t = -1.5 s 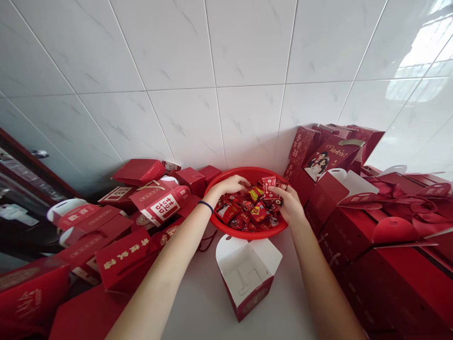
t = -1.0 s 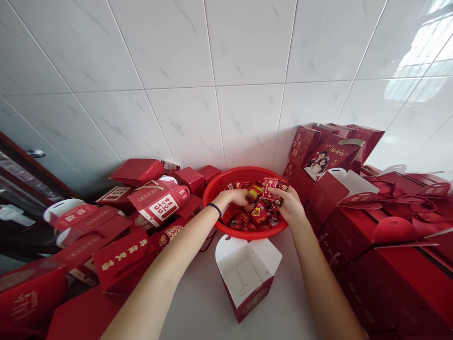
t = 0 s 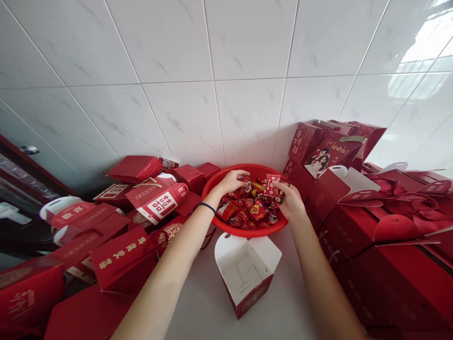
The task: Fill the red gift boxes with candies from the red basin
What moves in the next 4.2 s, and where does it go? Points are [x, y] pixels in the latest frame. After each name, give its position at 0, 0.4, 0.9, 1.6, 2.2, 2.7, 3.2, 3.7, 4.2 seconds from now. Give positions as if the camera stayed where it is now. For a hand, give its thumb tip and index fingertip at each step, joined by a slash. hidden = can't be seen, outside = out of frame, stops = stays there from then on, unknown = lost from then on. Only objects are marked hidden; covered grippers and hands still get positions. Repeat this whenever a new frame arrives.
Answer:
left hand: [249, 186]/[252, 177] [264, 179]/[263, 176] [261, 216]/[266, 203] [243, 220]/[256, 215] [250, 204]/[262, 206] [252, 211]/[256, 208] [249, 210]/[254, 207] [246, 205]/[248, 200] [246, 207]/[250, 205]
right hand: [271, 182]/[272, 180] [271, 181]/[273, 179] [280, 178]/[283, 179] [278, 179]/[282, 180] [279, 180]/[281, 180] [277, 179]/[280, 178] [274, 180]/[277, 179] [263, 188]/[267, 181] [264, 186]/[268, 180]

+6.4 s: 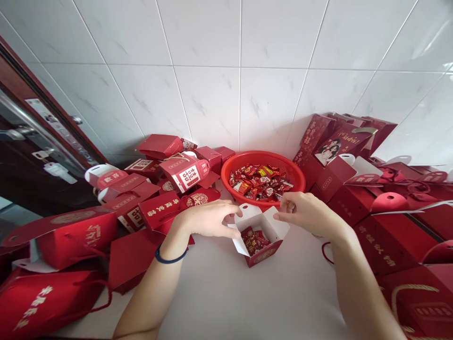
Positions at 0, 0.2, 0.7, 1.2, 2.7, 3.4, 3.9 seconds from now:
small red gift box with gold lettering: [259, 237] [258, 237] [259, 239] [265, 245] [272, 245] hidden hidden
left hand: [239, 235]/[241, 219] [243, 242]/[242, 221] [244, 231]/[243, 219] [261, 235]/[255, 214] [271, 247]/[263, 243] [262, 206]/[261, 208] [256, 200]/[256, 205]
right hand: [275, 214]/[283, 214] [272, 236]/[281, 231] [279, 255]/[268, 231] [283, 247]/[277, 236] [264, 258]/[266, 229] outside unknown

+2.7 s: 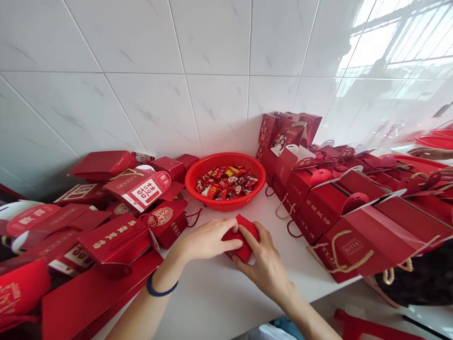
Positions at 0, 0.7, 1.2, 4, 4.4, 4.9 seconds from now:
small red gift box with gold lettering: [241, 239] [404, 89] hidden [351, 138] stops
red double-happiness gift box with rope handle: [139, 188] [139, 188] [139, 188] [139, 188] [136, 186] [192, 191]
left hand: [240, 241]/[233, 240] [226, 205]/[227, 208] [223, 202]/[224, 206] [214, 195]/[217, 195] [164, 180]/[172, 178] [192, 184]/[200, 183]
right hand: [238, 255]/[237, 226] [396, 101]/[411, 70] unknown

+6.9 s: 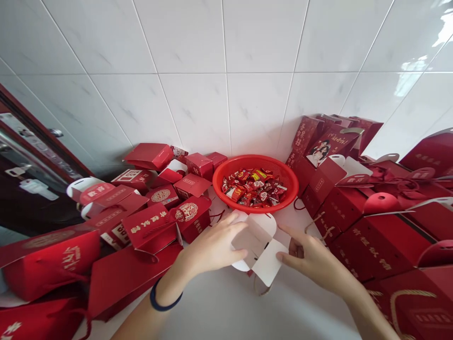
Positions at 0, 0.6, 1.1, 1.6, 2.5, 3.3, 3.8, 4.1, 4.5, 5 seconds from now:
red double-happiness gift box with rope handle: [255, 247] [247, 242] stops
handful of red and yellow wrapped candies: hidden hidden hidden [278, 179] [286, 173] [292, 173] [291, 173] [290, 173] [284, 174] [279, 170]
left hand: [243, 251]/[250, 228] [247, 199]/[248, 198] [249, 185]/[253, 185] [249, 209]/[260, 203] [247, 178]/[252, 179] [245, 164]/[246, 163] [246, 177]/[243, 174] [251, 178]/[247, 174] [258, 163]/[260, 168] [263, 168]/[267, 172]
right hand: [278, 253]/[271, 227] [262, 187]/[261, 184] [261, 200]/[254, 194] [271, 169]/[275, 172] [288, 166]/[285, 163] [295, 165]/[293, 165] [295, 165]/[292, 164] [292, 162]/[290, 165] [284, 164]/[285, 164] [282, 161]/[284, 164]

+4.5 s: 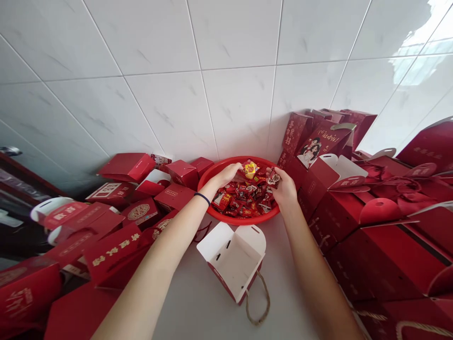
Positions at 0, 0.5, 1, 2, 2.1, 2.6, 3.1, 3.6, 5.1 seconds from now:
left hand: [246, 168]/[249, 173] [251, 173]/[256, 177] [245, 189]/[249, 188] [240, 183]/[244, 176] [239, 181]/[243, 173] [228, 173]/[231, 177] [231, 182]/[228, 184] [235, 196]/[241, 190] [241, 207]/[243, 198]

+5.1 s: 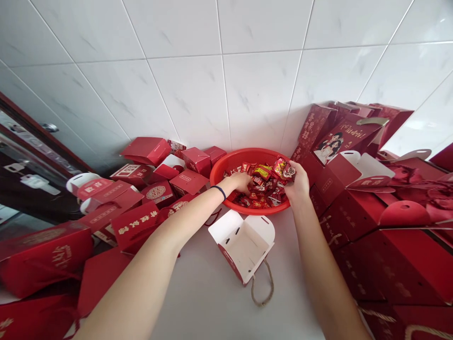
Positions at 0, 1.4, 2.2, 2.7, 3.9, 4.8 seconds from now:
red double-happiness gift box with rope handle: [243, 245] [243, 245] [241, 255] [242, 258] [243, 260] [244, 266]
handful of red and yellow wrapped candies: [284, 170] [267, 175] [248, 226] [240, 256] [236, 265] hidden
left hand: [250, 198]/[252, 189] [249, 218]/[246, 224] [224, 261]/[232, 228] [223, 265]/[230, 231] [227, 281]/[236, 253] [245, 268]/[244, 250]
right hand: [288, 162]/[288, 161] [270, 166]/[267, 164] [246, 225]/[242, 224] [240, 239]/[235, 242] [256, 251]/[262, 231] [256, 258]/[248, 252]

